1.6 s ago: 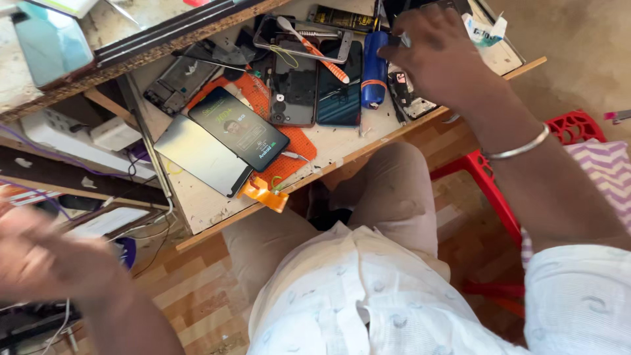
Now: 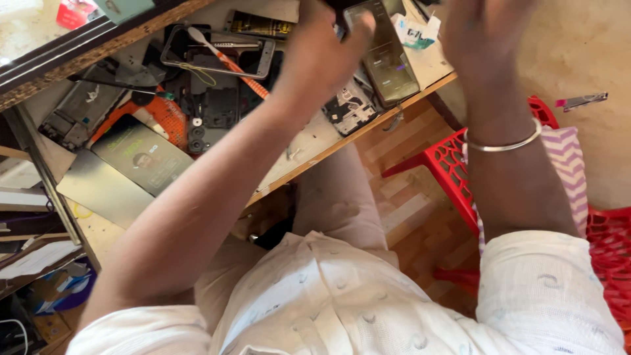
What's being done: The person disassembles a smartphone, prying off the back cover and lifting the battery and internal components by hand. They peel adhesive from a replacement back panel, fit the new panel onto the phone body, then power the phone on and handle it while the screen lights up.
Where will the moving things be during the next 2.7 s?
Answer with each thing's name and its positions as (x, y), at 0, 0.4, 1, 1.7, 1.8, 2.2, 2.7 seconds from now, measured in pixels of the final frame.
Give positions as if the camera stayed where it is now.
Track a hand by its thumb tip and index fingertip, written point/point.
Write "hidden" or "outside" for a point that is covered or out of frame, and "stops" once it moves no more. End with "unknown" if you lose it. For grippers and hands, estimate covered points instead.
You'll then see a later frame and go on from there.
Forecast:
gold-edged smartphone with lit screen: (382, 51) (391, 45) (245, 72) (254, 59) (304, 51) (387, 10) (434, 1)
black charging cable: hidden hidden (336, 88) (372, 111) (376, 114) (393, 125) (420, 71)
left hand: (366, 14)/outside (393, 46)/(367, 40) (233, 98)/(226, 85) (273, 96)/(254, 64) (298, 79)/(286, 53) (380, 28)/outside (255, 263)/(249, 219)
right hand: outside/(435, 6) outside (347, 91)/(352, 74) (332, 155)/(369, 33) (349, 151)/(356, 16) (456, 24)/(381, 23) (441, 27)/(432, 24)

